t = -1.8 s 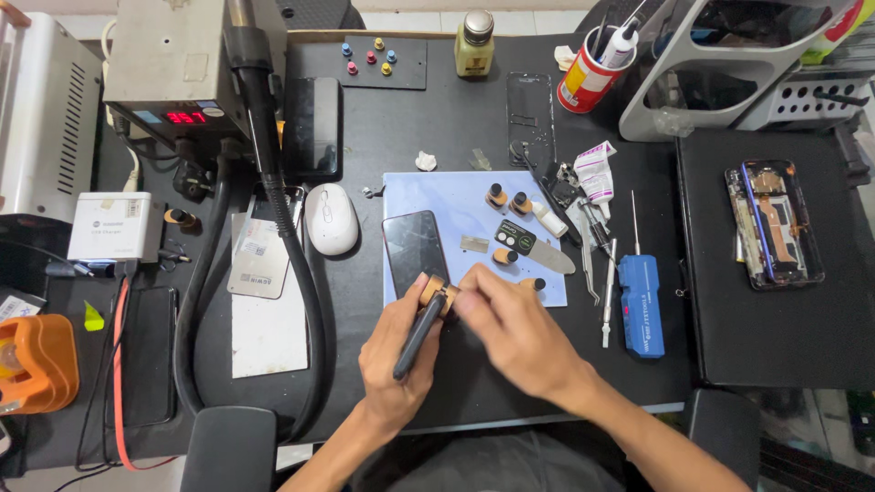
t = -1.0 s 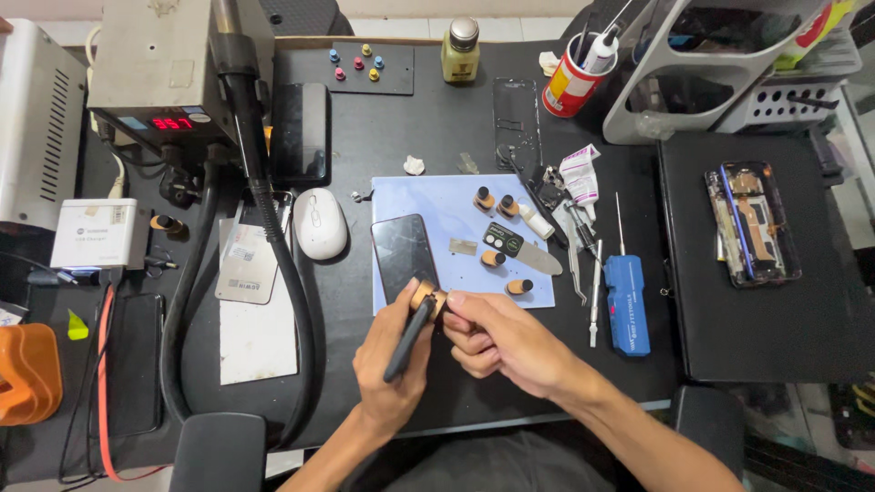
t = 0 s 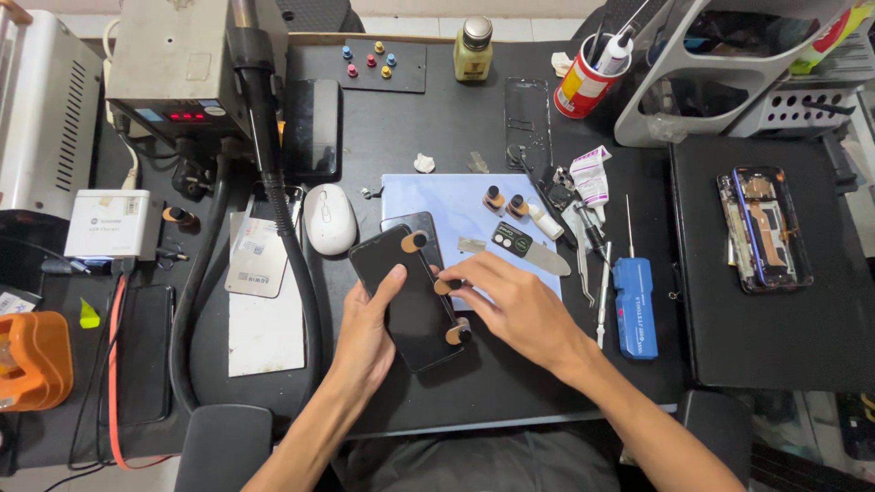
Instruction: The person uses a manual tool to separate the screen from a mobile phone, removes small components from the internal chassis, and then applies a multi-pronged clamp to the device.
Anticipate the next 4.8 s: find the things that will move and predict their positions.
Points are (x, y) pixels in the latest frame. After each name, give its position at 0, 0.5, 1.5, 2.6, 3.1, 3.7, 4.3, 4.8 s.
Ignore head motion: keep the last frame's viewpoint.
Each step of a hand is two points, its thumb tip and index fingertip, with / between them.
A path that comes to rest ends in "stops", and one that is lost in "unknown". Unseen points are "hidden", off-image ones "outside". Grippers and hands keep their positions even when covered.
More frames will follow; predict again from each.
copper screw clamp with black knob: (413, 242) (414, 244) (436, 259) (434, 259) (439, 264) (442, 267) stops
left hand: (399, 269)/(410, 258) (399, 275)/(407, 263) (415, 300)/(413, 280) (415, 302)/(414, 288) (419, 305)/(417, 289) (423, 307)/(422, 295) stops
right hand: (456, 296)/(446, 276) (451, 304)/(438, 278) (442, 304)/(462, 304) (450, 299)/(462, 312) (452, 304)/(476, 318) (456, 311)/(473, 314) (448, 301)/(456, 298) (465, 292)/(464, 323)

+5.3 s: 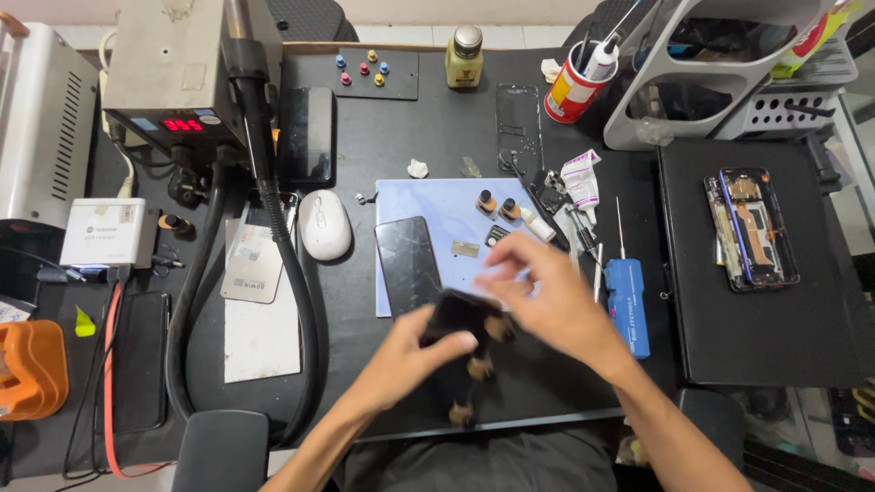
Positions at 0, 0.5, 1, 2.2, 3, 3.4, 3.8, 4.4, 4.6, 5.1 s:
black smartphone: (458, 353) (451, 290) (409, 319) (419, 322) (416, 334) (415, 333) (416, 333) (412, 329) (408, 323) (408, 304)
copper screw clamp with black knob: (498, 328) (512, 328) (401, 384) (422, 392) hidden hidden hidden hidden (426, 385) (417, 367)
copper screw clamp with black knob: (461, 413) (393, 315) (352, 286) (389, 335) (396, 375) (395, 374) (397, 375) (394, 369) (362, 323) (349, 287)
copper screw clamp with black knob: (479, 368) (457, 323) (379, 338) (414, 370) hidden hidden hidden hidden (401, 359) (389, 330)
copper screw clamp with black knob: (487, 202) (487, 202) (487, 202) (440, 279) (441, 298) (440, 297) (441, 297) (438, 294) (418, 272) (396, 245)
left hand: (469, 342)/(470, 325) (328, 252)/(397, 259) (389, 279)/(419, 270) (441, 310)/(431, 269) (439, 329)/(420, 283) (437, 328)/(419, 283) (439, 329)/(420, 283) (438, 323)/(419, 279) (412, 297)/(421, 273) (409, 289)/(423, 268)
right hand: (476, 284)/(485, 266) (503, 278)/(487, 266) (464, 293)/(460, 285) (451, 285)/(463, 284) (458, 317)/(467, 312) (458, 313)/(474, 318) (455, 312)/(472, 318) (453, 311)/(474, 319) (443, 336)/(457, 327) (456, 297)/(466, 299)

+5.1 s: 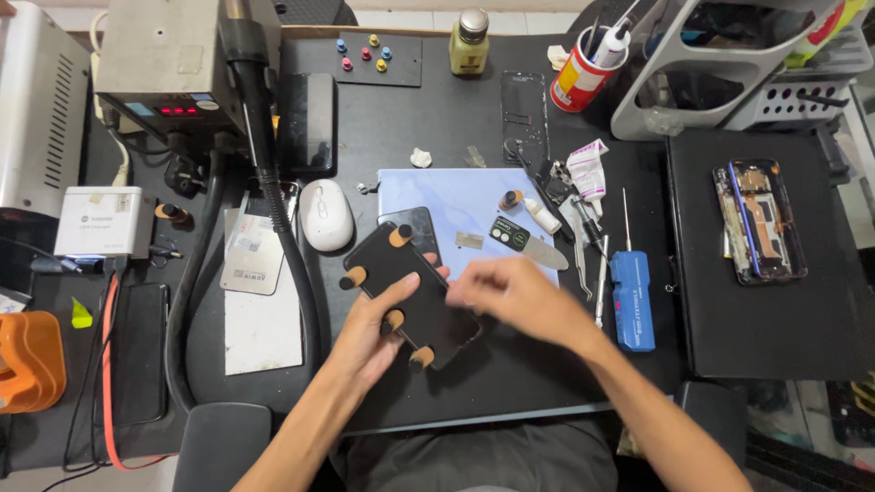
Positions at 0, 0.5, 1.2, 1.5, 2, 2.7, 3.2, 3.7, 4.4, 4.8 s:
black smartphone: (412, 295) (422, 293) (414, 294) (413, 293) (406, 285) (406, 294) (400, 286) (409, 258) (392, 255) (403, 261)
copper screw clamp with black knob: (421, 358) (418, 355) (417, 358) (417, 356) (422, 355) (423, 350) (424, 347) (409, 321) (395, 320) (401, 325)
copper screw clamp with black knob: (353, 277) (368, 267) (365, 273) (366, 275) (372, 315) (385, 334) (352, 292) (354, 228) (338, 230) (352, 232)
copper screw clamp with black knob: (392, 321) (397, 314) (396, 319) (398, 321) hidden hidden (400, 322) (386, 277) (369, 277) (379, 282)
copper screw clamp with black knob: (401, 235) (422, 235) (421, 239) (424, 239) (432, 252) (437, 263) (401, 240) (410, 196) (395, 195) (410, 202)
copper screw clamp with black knob: (510, 200) (502, 205) (448, 281) (442, 284) (444, 281) (451, 280) (441, 274) (441, 242) (425, 242) (437, 250)
copper screw clamp with black knob: (526, 283) (526, 283) (526, 283) (526, 283) (526, 283) (526, 283) (526, 283) (526, 283) (523, 278) (474, 287)
left hand: (414, 279)/(427, 258) (426, 280)/(437, 260) (422, 286)/(424, 256) (421, 287)/(412, 259) (430, 297)/(432, 288) (433, 308)/(437, 299) (414, 285)/(409, 259) (380, 275)/(410, 257) (425, 288)/(436, 258) (431, 294)/(438, 265)
right hand: (461, 289)/(470, 291) (495, 215)/(501, 208) (471, 296)/(452, 281) (471, 299)/(447, 280) (461, 281)/(470, 288) (463, 292)/(471, 299) (462, 298)/(480, 292) (449, 298)/(432, 284) (527, 283)/(523, 269) (484, 296)/(470, 276)

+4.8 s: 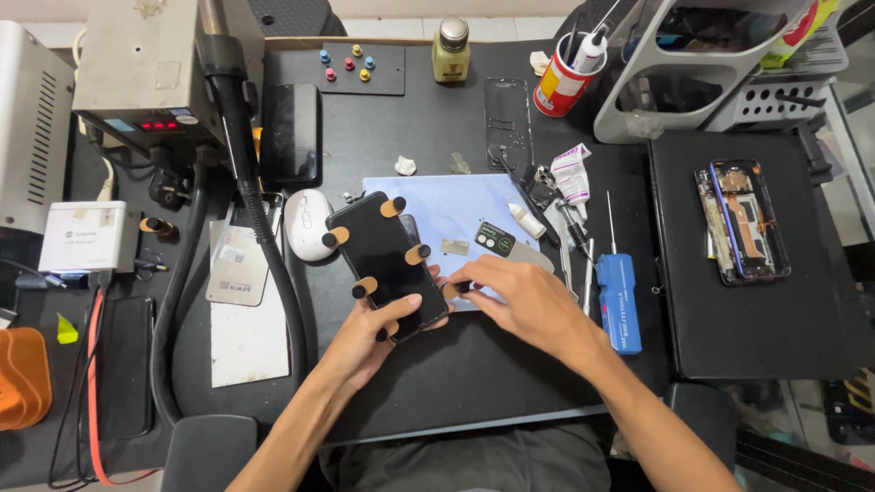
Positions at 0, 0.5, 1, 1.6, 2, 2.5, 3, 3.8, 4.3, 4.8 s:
black smartphone: (387, 265) (385, 267) (384, 268) (382, 272) (384, 269) (419, 276) (444, 260) (415, 262) (405, 263) (407, 253)
copper screw clamp with black knob: (387, 329) (391, 332) hidden hidden hidden (431, 326) (427, 323) (384, 293) (375, 296) (408, 307)
copper screw clamp with black knob: (335, 238) (335, 241) (345, 295) (347, 303) (346, 289) (395, 280) (443, 208) (438, 202) (428, 197) (420, 184)
copper screw clamp with black knob: (364, 287) (366, 291) (378, 324) (382, 329) (383, 324) (404, 327) (437, 274) (411, 250) (401, 248) (414, 250)
copper screw clamp with black knob: (392, 206) (393, 209) (410, 224) (409, 231) (407, 227) (437, 229) (443, 234) (454, 241) (449, 235) (398, 201)
copper screw clamp with black knob: (417, 254) (419, 256) (430, 263) (428, 266) (428, 266) (438, 275) hidden hidden hidden hidden
left hand: (415, 298)/(423, 269) (416, 302)/(422, 273) (423, 305)/(424, 303) (422, 311)/(422, 295) (426, 309)/(428, 297) (436, 319)/(421, 273) (461, 351)/(453, 298) (405, 310)/(394, 268) (401, 304)/(386, 267) (412, 306)/(384, 269)
right hand: (468, 299)/(453, 278) (453, 307)/(439, 284) (450, 278)/(463, 304) (448, 297)/(463, 300) (452, 286)/(469, 309) (391, 354)/(435, 237) (425, 286)/(434, 239) (394, 323)/(417, 302) (393, 327)/(421, 292) (409, 265)/(413, 228)

